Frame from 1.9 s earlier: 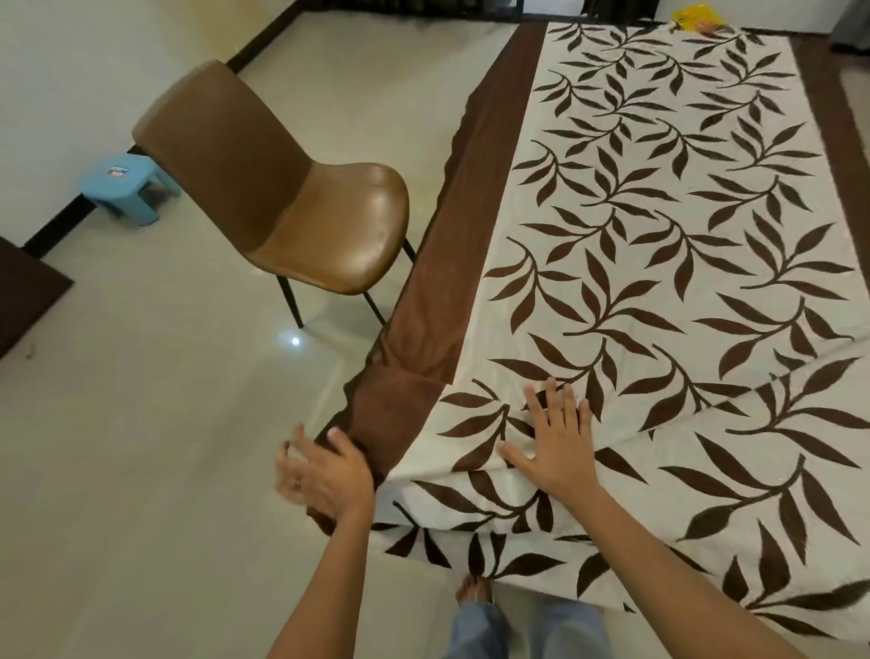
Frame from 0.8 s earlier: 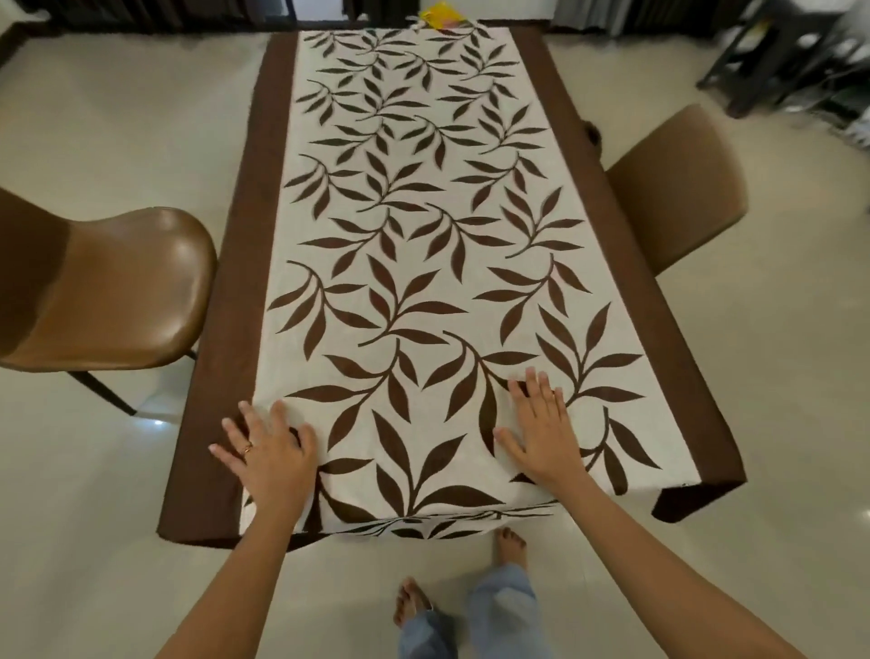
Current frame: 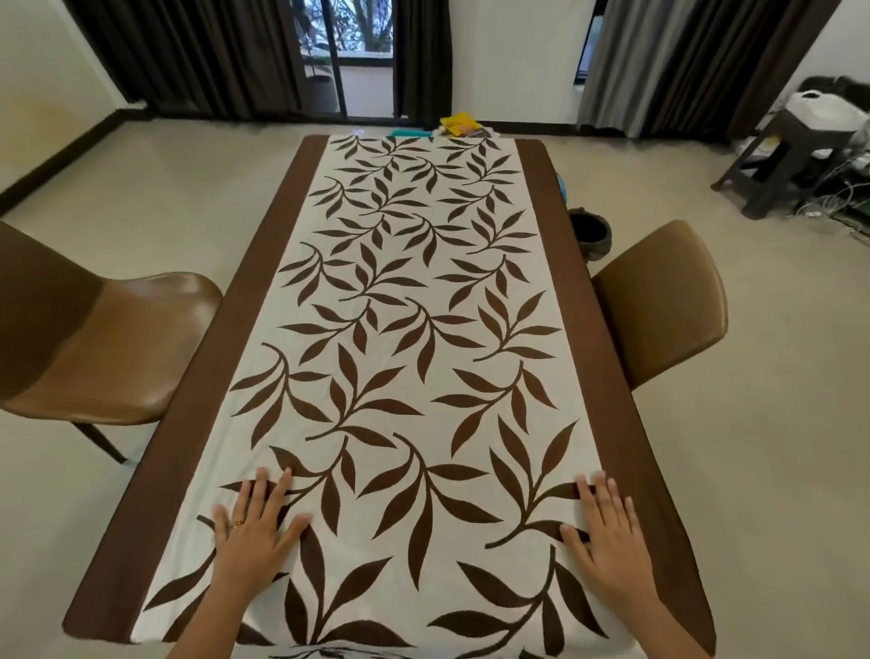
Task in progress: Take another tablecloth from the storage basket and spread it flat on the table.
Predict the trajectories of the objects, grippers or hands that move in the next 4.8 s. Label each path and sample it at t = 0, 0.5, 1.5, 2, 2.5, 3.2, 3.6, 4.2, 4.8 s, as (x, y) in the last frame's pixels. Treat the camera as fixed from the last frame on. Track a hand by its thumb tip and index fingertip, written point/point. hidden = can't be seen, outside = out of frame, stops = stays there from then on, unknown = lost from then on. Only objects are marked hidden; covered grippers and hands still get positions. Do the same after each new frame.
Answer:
white tablecloth with brown leaves and border: (408, 333) (401, 342) (371, 370) (376, 352) (382, 353) (386, 351) (393, 347) (412, 336) (452, 351)
left hand: (302, 512)/(281, 468) (346, 537)/(333, 494) (130, 569)/(110, 539) (218, 539)/(205, 500) (242, 527)/(223, 493) (405, 533)/(391, 490) (492, 556)/(492, 512) (553, 574)/(554, 524) (637, 633)/(642, 580)
right hand: (566, 519)/(584, 476) (445, 551)/(453, 498) (532, 555)/(569, 528) (410, 532)/(427, 486) (527, 529)/(559, 498) (495, 547)/(513, 503) (630, 552)/(651, 521) (713, 618)/(712, 616) (684, 623)/(683, 621)

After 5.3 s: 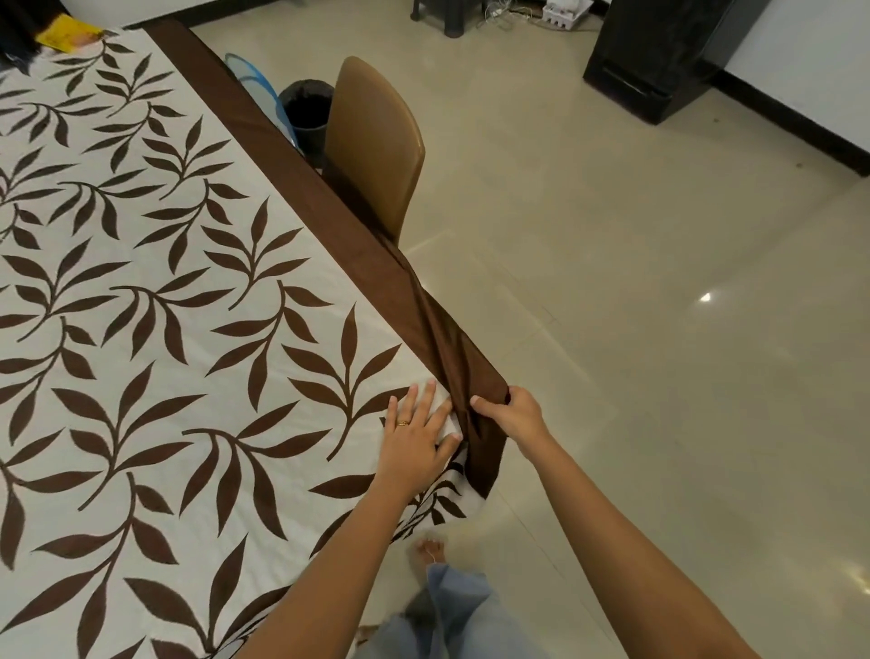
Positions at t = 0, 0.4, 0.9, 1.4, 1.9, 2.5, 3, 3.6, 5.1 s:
white tablecloth with brown leaves and border: (170, 306) (162, 308) (162, 312) (169, 302) (133, 294) (96, 316) (95, 306) (66, 284) (46, 225)
left hand: (457, 432)/(449, 392) (447, 426)/(441, 383) (447, 432)/(439, 391) (426, 395)/(412, 369) (312, 387)/(273, 368) (191, 415)/(127, 413) (39, 436)/outside outside outside
right hand: (469, 398)/(485, 396) (515, 364)/(518, 370) (560, 470)/(545, 463) (563, 377)/(564, 360) (420, 368)/(427, 330) (347, 345)/(348, 308) (297, 299)/(312, 284) (188, 293)/(192, 257) (90, 224)/(99, 199)

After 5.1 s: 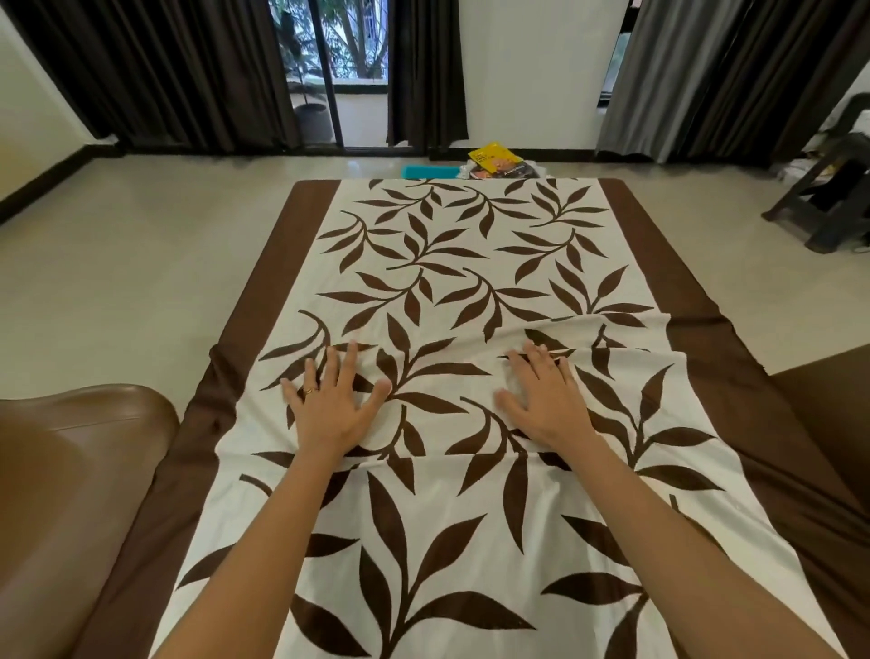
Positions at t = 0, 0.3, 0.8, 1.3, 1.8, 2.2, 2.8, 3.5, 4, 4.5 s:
white tablecloth with brown leaves and border: (455, 367) (454, 376) (447, 363) (442, 357) (446, 359) (452, 367) (463, 466) outside outside outside
left hand: (382, 378)/(347, 344) (370, 377)/(335, 329) (309, 345)/(273, 319) (343, 328)/(326, 306) (418, 349)/(393, 313) (440, 407)/(412, 363) outside/(398, 606) outside unknown
right hand: (500, 391)/(512, 354) (567, 349)/(596, 325) (562, 327)/(592, 303) (563, 309)/(588, 294) (542, 327)/(559, 304) (557, 391)/(571, 354) outside/(673, 596) outside outside unknown

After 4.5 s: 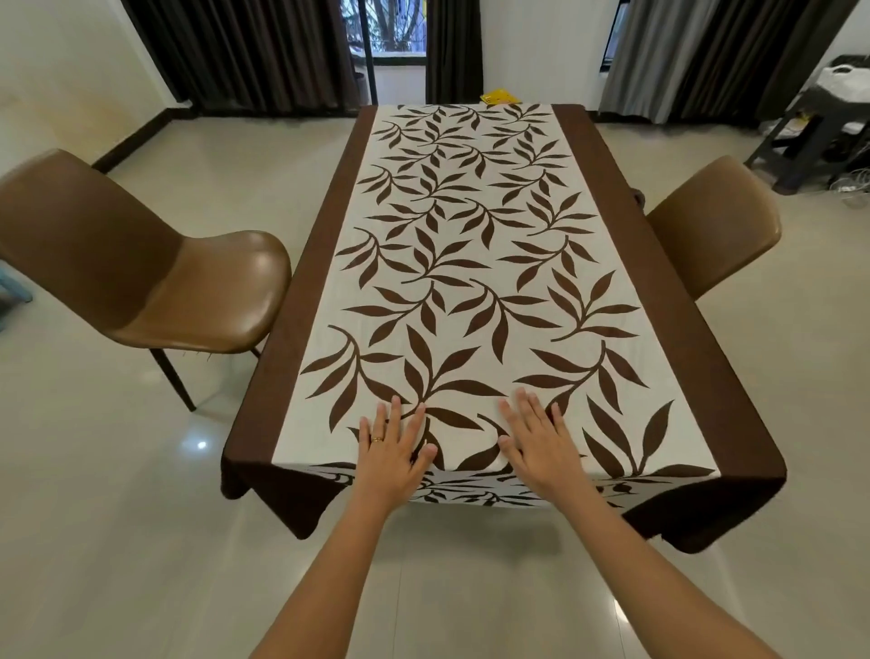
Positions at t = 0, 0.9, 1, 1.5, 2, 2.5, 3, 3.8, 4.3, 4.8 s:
white tablecloth with brown leaves and border: (469, 258) (468, 250) (467, 253) (465, 251) (478, 253) (483, 251) (453, 252) (388, 244) (387, 233) (393, 211)
left hand: (433, 442)/(418, 400) (380, 428)/(373, 396) (343, 430)/(334, 399) (437, 419)/(430, 390) (512, 425)/(505, 393) (516, 426)/(508, 392) (345, 422)/(338, 391) (263, 399)/(281, 367) (278, 384)/(299, 357) (302, 346)/(328, 326)
right hand: (504, 431)/(506, 392) (525, 432)/(528, 395) (586, 431)/(593, 396) (461, 425)/(466, 392) (558, 425)/(559, 390) (669, 414)/(691, 388) (484, 420)/(489, 388) (264, 392)/(294, 374) (274, 386)/(306, 369) (280, 347)/(316, 343)

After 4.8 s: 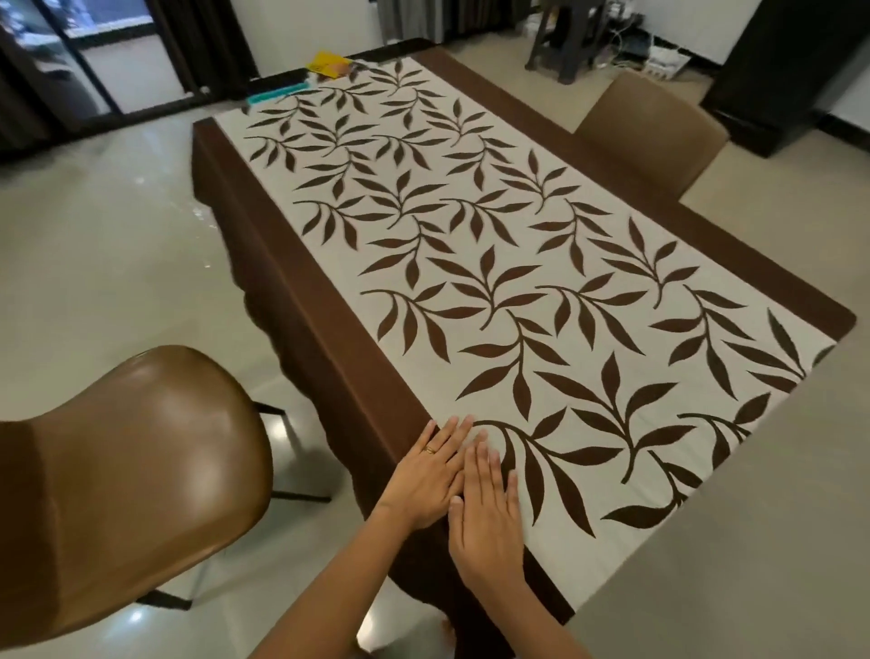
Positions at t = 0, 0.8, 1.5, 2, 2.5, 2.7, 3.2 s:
white tablecloth with brown leaves and border: (476, 258) (433, 231) (434, 204) (420, 197) (383, 165) (378, 162) (379, 150)
left hand: (471, 469)/(481, 427) (381, 369)/(402, 341) (331, 264)/(345, 246) (306, 232)/(316, 214) (278, 185)/(286, 166) (271, 174)/(279, 158) (242, 136)/(244, 129)
right hand: (456, 489)/(473, 453) (390, 383)/(423, 366) (346, 298)/(374, 280) (296, 262)/(320, 247) (277, 222)/(300, 215) (260, 204)/(282, 193) (259, 210)/(283, 199)

